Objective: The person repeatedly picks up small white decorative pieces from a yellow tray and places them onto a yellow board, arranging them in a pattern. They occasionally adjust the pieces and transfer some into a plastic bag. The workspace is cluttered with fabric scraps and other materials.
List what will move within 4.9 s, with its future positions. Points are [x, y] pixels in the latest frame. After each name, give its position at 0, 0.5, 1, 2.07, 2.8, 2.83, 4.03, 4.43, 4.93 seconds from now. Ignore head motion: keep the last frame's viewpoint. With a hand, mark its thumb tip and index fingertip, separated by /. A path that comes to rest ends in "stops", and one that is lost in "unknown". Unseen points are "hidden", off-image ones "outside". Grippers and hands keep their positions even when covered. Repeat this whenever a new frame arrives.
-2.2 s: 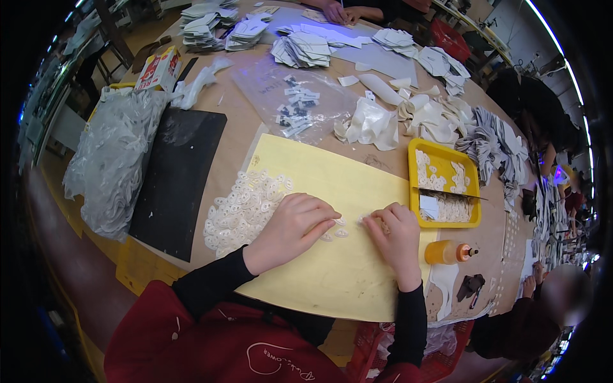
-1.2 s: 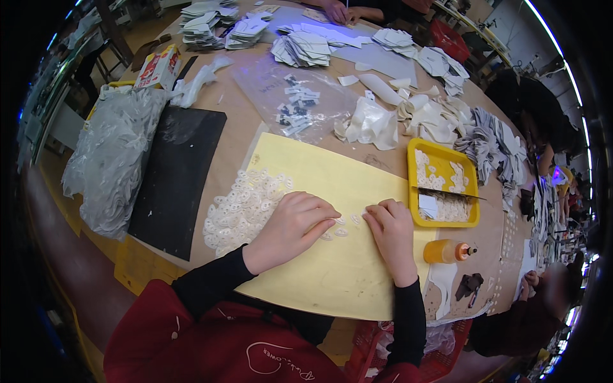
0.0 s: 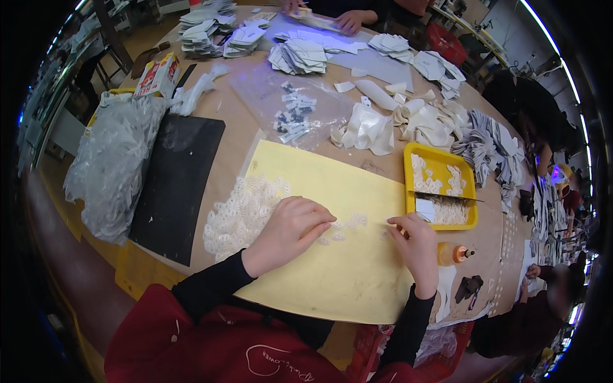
pile of small white decorative pieces: [240, 214] [240, 214] [240, 214] [240, 214] [238, 226] [238, 225] [267, 207] [280, 213] [286, 213]
left hand: [324, 227]/[328, 222] [324, 226]/[327, 221] [325, 228]/[328, 222] outside outside outside [260, 210]/[238, 174] [288, 195]/[277, 165] [282, 199]/[271, 169]
right hand: [387, 230]/[390, 225] [379, 231]/[383, 231] [380, 229]/[386, 225] [337, 236]/[351, 198] [285, 226]/[294, 185] [286, 224]/[298, 183] [319, 225]/[320, 195] [305, 228]/[309, 193] [305, 230]/[312, 194]

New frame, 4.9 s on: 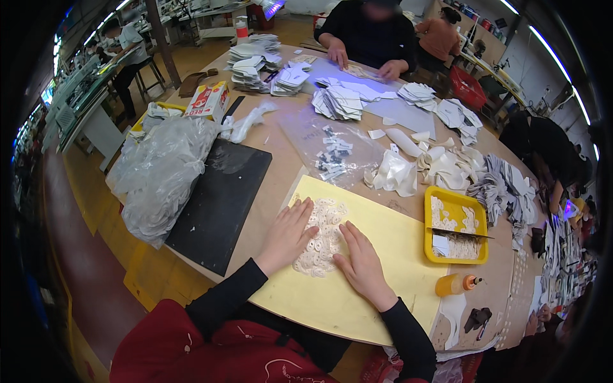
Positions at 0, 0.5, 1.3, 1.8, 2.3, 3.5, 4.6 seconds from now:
pile of small white decorative pieces: [321, 239] [319, 243] [306, 248] [309, 247] [327, 236] [339, 255] [339, 244]
left hand: [316, 229]/[308, 202] [302, 220]/[300, 196] [302, 211]/[309, 198] [282, 262]/[289, 210] [305, 244]/[303, 202] [355, 223]/[352, 204] [261, 141]/[257, 131]
right hand: [334, 257]/[343, 226] [319, 214]/[324, 191] [308, 235]/[317, 205] [303, 280]/[321, 230] [295, 268]/[313, 228] [349, 234]/[354, 206] [356, 236]/[360, 212]

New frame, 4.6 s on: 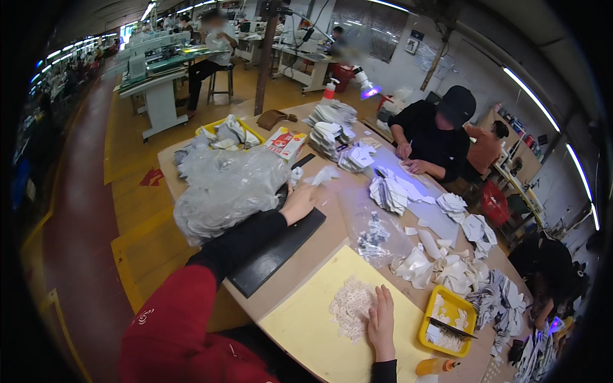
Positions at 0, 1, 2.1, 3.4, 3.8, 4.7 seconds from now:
small translucent white plastic bag: [321, 177] [408, 291] [394, 282] [364, 231] [356, 235] [363, 247]
left hand: [317, 201]/[315, 190] [347, 269]/[364, 271] [347, 232]/[350, 236] [338, 257]/[346, 252] [340, 230]/[350, 232] [351, 240]/[356, 238]
right hand: [368, 307]/[377, 289] [421, 317]/[448, 313] [447, 311]/[452, 308] [389, 255]/[390, 248] [366, 259]/[371, 244] [382, 256]/[376, 249]

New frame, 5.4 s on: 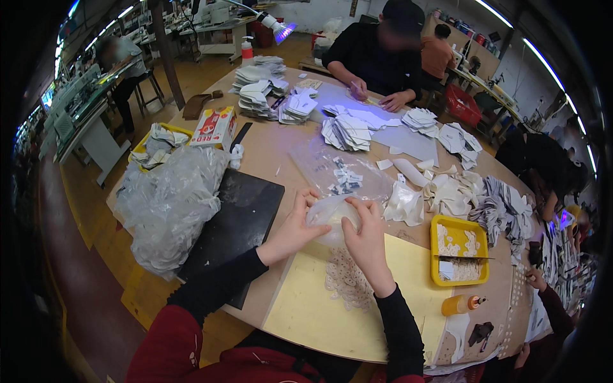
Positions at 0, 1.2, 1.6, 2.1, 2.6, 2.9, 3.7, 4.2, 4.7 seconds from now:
small translucent white plastic bag: [332, 216] [334, 204] [317, 224] [281, 244] [281, 261] [292, 266] [286, 266] stops
small white oval piece: hidden hidden hidden hidden hidden hidden [350, 285] [330, 308] [302, 314]
left hand: [322, 220]/[322, 197] [317, 221]/[332, 205] [295, 236]/[303, 222] [273, 255]/[274, 243] [264, 268]/[269, 253] [279, 279]/[289, 271] [330, 308]/[339, 300] [328, 290]/[345, 295] [307, 295]/[327, 287]
right hand: [344, 221]/[348, 199] [342, 220]/[340, 199] [343, 234]/[336, 214] [310, 248]/[293, 230] [302, 273]/[293, 262] [300, 278]/[292, 269] [353, 290]/[352, 279] [338, 311]/[332, 297] [318, 304]/[315, 288]

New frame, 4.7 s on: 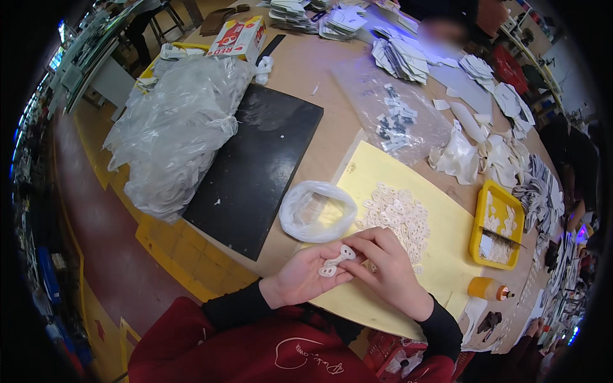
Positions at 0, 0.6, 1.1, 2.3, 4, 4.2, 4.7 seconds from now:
small white oval piece: [328, 271] [310, 265] hidden hidden hidden hidden hidden
small white oval piece: [347, 253] [343, 239] [341, 249] hidden hidden hidden hidden
small white oval piece: hidden hidden hidden [329, 279] [345, 274] [309, 231] hidden
small white oval piece: hidden hidden hidden [348, 259] [354, 268] [315, 223] hidden
left hand: [337, 249]/[360, 240] [327, 240]/[343, 233] [335, 253]/[345, 253] [320, 226]/[368, 235] [341, 231]/[375, 239] [295, 192]/[332, 197] [297, 210]/[302, 205]
right hand: [349, 263]/[350, 244] [350, 242]/[342, 232] [349, 255]/[347, 248] [351, 265]/[347, 255] [397, 266]/[402, 253] [417, 258]/[421, 246] [413, 259]/[414, 248]

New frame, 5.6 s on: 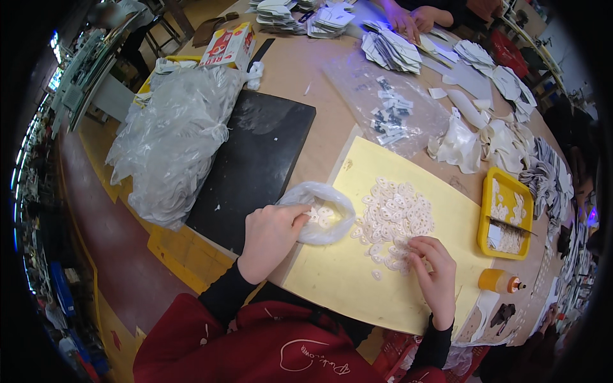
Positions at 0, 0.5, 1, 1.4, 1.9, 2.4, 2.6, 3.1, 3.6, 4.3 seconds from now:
left hand: [307, 217]/[308, 208] [294, 196]/[313, 195] [252, 169]/[302, 155] [330, 243]/[346, 214] [374, 279]/[377, 269] [373, 266]/[380, 257] [362, 255]/[369, 246] [346, 246]/[350, 234] [370, 280]/[376, 270] [359, 277]/[362, 265]
right hand: [412, 257]/[412, 245] [414, 257]/[416, 245] [412, 258]/[414, 247] [392, 273]/[395, 255] [413, 266]/[417, 254] [377, 272]/[383, 259] [385, 271]/[393, 258] [374, 272]/[377, 260] [399, 275]/[404, 269] [373, 281]/[376, 275]

